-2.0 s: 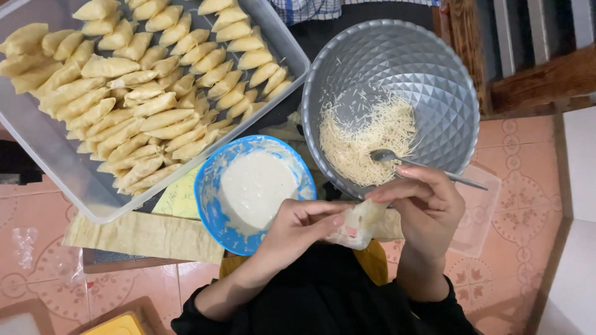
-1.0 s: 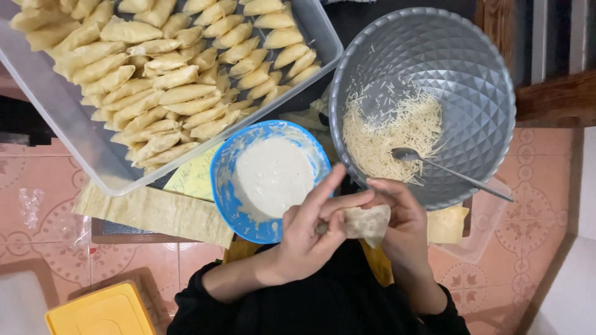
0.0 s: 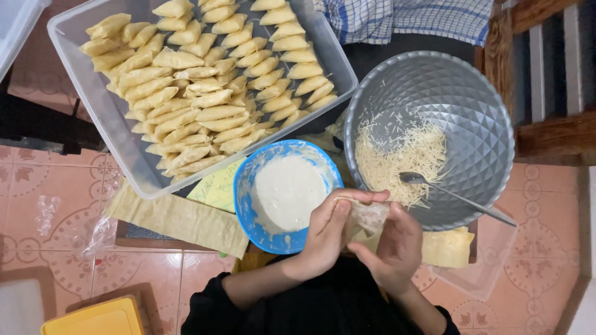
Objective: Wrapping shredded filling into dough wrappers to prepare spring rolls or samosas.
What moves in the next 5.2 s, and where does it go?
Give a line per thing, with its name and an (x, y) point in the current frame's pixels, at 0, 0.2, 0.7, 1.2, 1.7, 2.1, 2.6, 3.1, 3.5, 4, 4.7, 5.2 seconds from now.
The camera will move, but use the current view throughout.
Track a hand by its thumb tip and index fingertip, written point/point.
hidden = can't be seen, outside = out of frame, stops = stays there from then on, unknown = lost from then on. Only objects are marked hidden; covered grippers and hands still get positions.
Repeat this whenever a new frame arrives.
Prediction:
metal spoon: (453, 195) (453, 195) (453, 195) (453, 195) (439, 191) (430, 178) (434, 189) (424, 203) (459, 199) (462, 175) (419, 199) (467, 193)
thin dough wrapper: (368, 217) (368, 214) (352, 217) (390, 249) (345, 189) (339, 187) (353, 185) (355, 181) (398, 192) (394, 176) (382, 171) (381, 171)
left hand: (344, 200)/(370, 197) (340, 199)/(366, 197) (336, 197)/(352, 188) (371, 255)/(395, 230) (322, 204)/(326, 169) (320, 197)/(322, 166) (335, 198)/(335, 165) (337, 195)/(339, 166) (379, 203)/(386, 175) (373, 192)/(377, 163) (360, 180)/(364, 157) (361, 182)/(365, 160)
right hand: (354, 248)/(397, 209) (367, 219)/(394, 206) (369, 256)/(388, 230) (418, 238)/(445, 210) (448, 207)/(453, 177) (457, 180)/(446, 166) (446, 192)/(448, 182) (439, 208)/(438, 194) (483, 211)/(493, 194) (481, 183)/(493, 168) (436, 202)/(438, 194) (494, 200)/(505, 187)

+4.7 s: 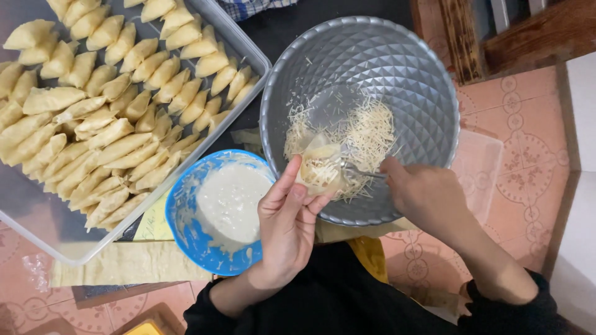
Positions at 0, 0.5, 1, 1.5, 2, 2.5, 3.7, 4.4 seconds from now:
metal spoon: (377, 175) (419, 165) (452, 161) (353, 136) stops
thin dough wrapper: (321, 168) (320, 168) (366, 169) (375, 181) (371, 185) (372, 188) (359, 223) (400, 209)
left hand: (299, 186)/(299, 157) (302, 187)/(301, 160) (342, 185)/(348, 157) (352, 197)/(357, 175) (359, 201)/(361, 163) (364, 209)/(369, 170) (340, 205)/(372, 168) (367, 232)/(378, 226)
right hand: (393, 177)/(393, 169) (445, 172)/(454, 155) (489, 187)/(496, 184) (405, 228)/(432, 179) (416, 231)/(423, 195) (403, 239)/(419, 186) (384, 235)/(360, 217) (410, 203)/(426, 187)

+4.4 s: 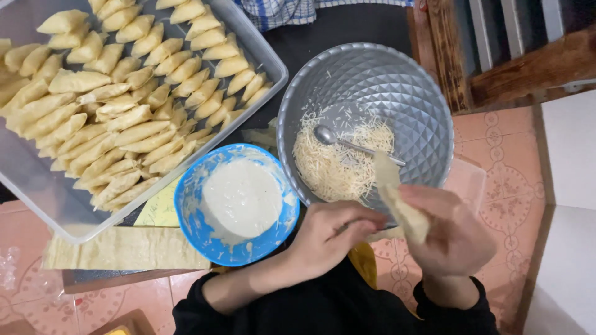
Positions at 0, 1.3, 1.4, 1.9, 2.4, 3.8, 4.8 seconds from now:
thin dough wrapper: (400, 202) (172, 208) (189, 204) (219, 221) (254, 240) (216, 207) (245, 223)
left hand: (369, 223)/(378, 220) (170, 215)/(189, 207) (191, 214)/(209, 216) (215, 234)/(223, 199) (259, 256)/(252, 240) (223, 217)/(216, 193) (255, 236)/(262, 214)
right hand: (409, 198)/(424, 180) (252, 235)/(240, 223) (252, 258)/(237, 240) (263, 257)/(259, 190) (277, 252)/(259, 201) (264, 207)/(238, 193) (276, 209)/(267, 176)

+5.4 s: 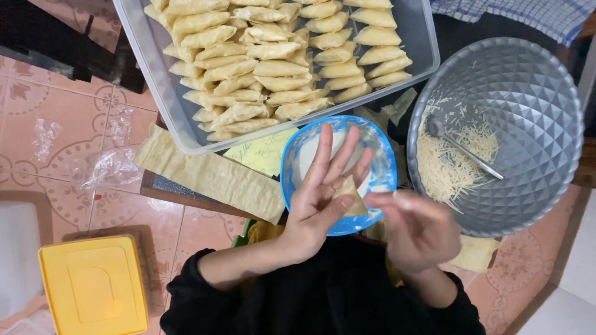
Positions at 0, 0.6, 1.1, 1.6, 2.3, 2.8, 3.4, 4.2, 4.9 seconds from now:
thin dough wrapper: (348, 197) (370, 204) outside outside stops
thin dough wrapper: hidden hidden (420, 225) (420, 225) (419, 231) (454, 251) (418, 301) (401, 245) (413, 241)
left hand: (350, 201)/(325, 127) (361, 205)/(368, 192) outside (391, 190)/(411, 163) (411, 267)/(423, 255) (405, 259)/(405, 246) (447, 255)/(454, 278) (423, 237)/(448, 225) (417, 243)/(431, 230)
right hand: (370, 213)/(379, 203) (389, 215)/(425, 186) (462, 214)/(499, 204) (431, 227)/(458, 221) (418, 240)/(434, 230) (552, 293)/(571, 294) outside (475, 241)/(518, 215) (472, 262)/(495, 190)

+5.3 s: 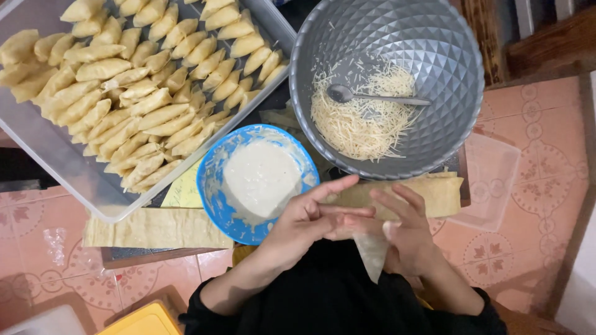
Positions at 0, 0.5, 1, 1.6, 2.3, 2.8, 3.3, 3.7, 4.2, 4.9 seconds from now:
metal spoon: (378, 97) (378, 97) (378, 97) (378, 97) (367, 104) (389, 119) (390, 123) (388, 126) (376, 132) (395, 141)
thin dough wrapper: (369, 242) (368, 222) (345, 195) (372, 232) (315, 160) (303, 146) (309, 140) (310, 141) stops
left hand: (344, 222)/(357, 179) (342, 218)/(352, 188) (320, 191)/(345, 167) (353, 239)/(376, 212) (306, 188)/(301, 147) (286, 169)/(283, 134) (296, 160)/(290, 127) (294, 158)/(292, 126) (294, 156)/(294, 126) (294, 152)/(294, 125)
right hand: (375, 229)/(381, 215) (380, 211)/(399, 181) (367, 242)/(380, 178) (399, 207)/(424, 188) (381, 120)/(377, 96) (409, 120)/(407, 94) (409, 128)/(413, 108) (401, 130)/(407, 116) (389, 135)/(392, 119) (413, 147)/(418, 127)

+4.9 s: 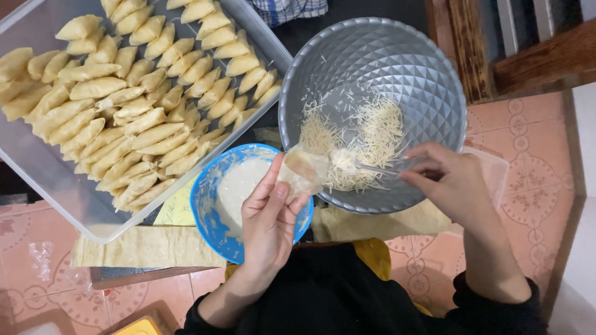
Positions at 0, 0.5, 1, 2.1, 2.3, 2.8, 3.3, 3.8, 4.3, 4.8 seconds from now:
metal spoon: (384, 171) (401, 183) (386, 163) (407, 171) (433, 173) (437, 161) (401, 153) stops
thin dough wrapper: (304, 171) (353, 173) (329, 163) (338, 167) (337, 162) (364, 175) (368, 185) (361, 190) (350, 238) (362, 197)
left hand: (284, 185)/(284, 156) (332, 182)/(335, 150) (309, 184)/(306, 150) (319, 180)/(318, 152) (319, 179)/(317, 151) (342, 195)/(343, 168) (350, 206)/(352, 177) (351, 194)/(357, 169) (345, 193)/(359, 174) (353, 210)/(352, 175)
right hand: (401, 177)/(406, 158) (425, 196)/(440, 195) (397, 169)/(405, 154) (422, 176)/(427, 158) (454, 188)/(467, 174) (455, 176)/(469, 167) (386, 243)/(405, 187) (393, 214)/(448, 162) (366, 245)/(376, 222) (393, 227)/(416, 191)

